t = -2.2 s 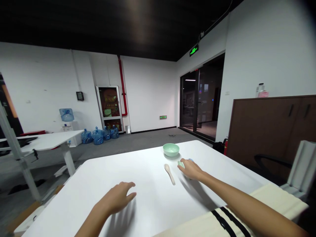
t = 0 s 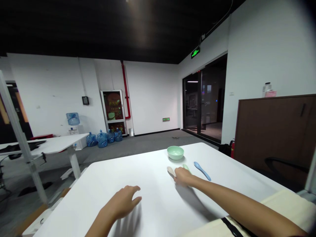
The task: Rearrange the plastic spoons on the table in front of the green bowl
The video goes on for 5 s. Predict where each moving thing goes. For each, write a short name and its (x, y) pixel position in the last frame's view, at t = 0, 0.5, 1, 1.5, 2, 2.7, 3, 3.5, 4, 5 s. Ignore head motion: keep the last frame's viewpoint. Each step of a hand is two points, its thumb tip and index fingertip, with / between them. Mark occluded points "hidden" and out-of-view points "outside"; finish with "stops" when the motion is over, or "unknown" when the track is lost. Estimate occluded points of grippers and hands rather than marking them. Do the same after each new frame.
beige plastic spoon: (176, 167) (177, 159) (180, 154) (180, 154) stops

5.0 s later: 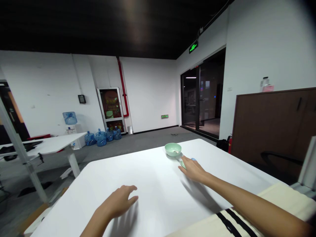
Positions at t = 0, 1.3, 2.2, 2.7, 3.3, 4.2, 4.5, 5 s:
beige plastic spoon: (176, 152) (176, 152) (173, 151) (174, 150) (175, 149) (179, 167) (180, 170) (181, 170)
right hand: (180, 166)/(181, 161) (175, 147)/(180, 149) (174, 152)/(176, 150) unknown

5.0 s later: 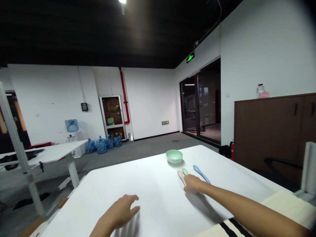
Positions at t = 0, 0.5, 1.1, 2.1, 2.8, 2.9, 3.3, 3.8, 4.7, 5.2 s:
green plastic spoon: (186, 173) (186, 173) (189, 176) (174, 175) (174, 179) (174, 179) (175, 180) stops

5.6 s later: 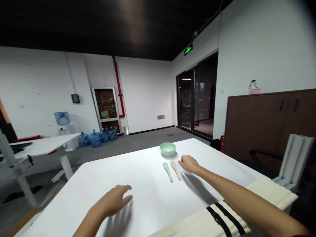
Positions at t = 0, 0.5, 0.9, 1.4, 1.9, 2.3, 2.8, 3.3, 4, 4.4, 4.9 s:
green plastic spoon: (168, 172) (168, 172) (165, 172) (162, 172) (163, 171) (163, 171) (162, 171) stops

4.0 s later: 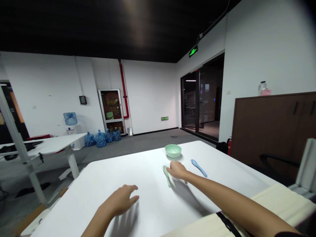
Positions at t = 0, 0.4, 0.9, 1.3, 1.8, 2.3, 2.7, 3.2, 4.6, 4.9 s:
beige plastic spoon: (181, 170) (181, 170) (181, 170) (181, 170) (181, 170) (181, 170) (182, 172) (178, 156) (174, 151) (176, 153)
right hand: (168, 168)/(172, 172) (176, 160)/(180, 159) (181, 172)/(186, 173) (180, 166)/(186, 167) (182, 166)/(184, 160) (181, 170)/(186, 170) (183, 178)/(186, 176) (182, 161)/(185, 164) (173, 150)/(177, 153) (176, 152)/(179, 151)

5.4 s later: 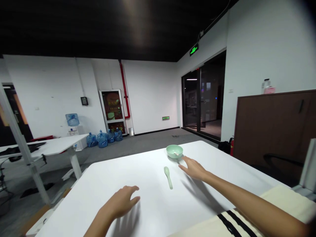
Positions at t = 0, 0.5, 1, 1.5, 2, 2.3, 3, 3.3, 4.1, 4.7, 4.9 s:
beige plastic spoon: (177, 155) (177, 155) (177, 155) (177, 155) (174, 154) (174, 153) (192, 153) (191, 160) (194, 168) stops
right hand: (180, 165)/(180, 158) (181, 167)/(182, 161) (181, 164)/(182, 161) (177, 149)/(180, 152) (174, 153)/(176, 152) (174, 152)/(176, 152) (195, 159)/(198, 161) (195, 165)/(198, 167) (199, 174)/(198, 173) (198, 166)/(201, 167) (200, 168)/(203, 168)

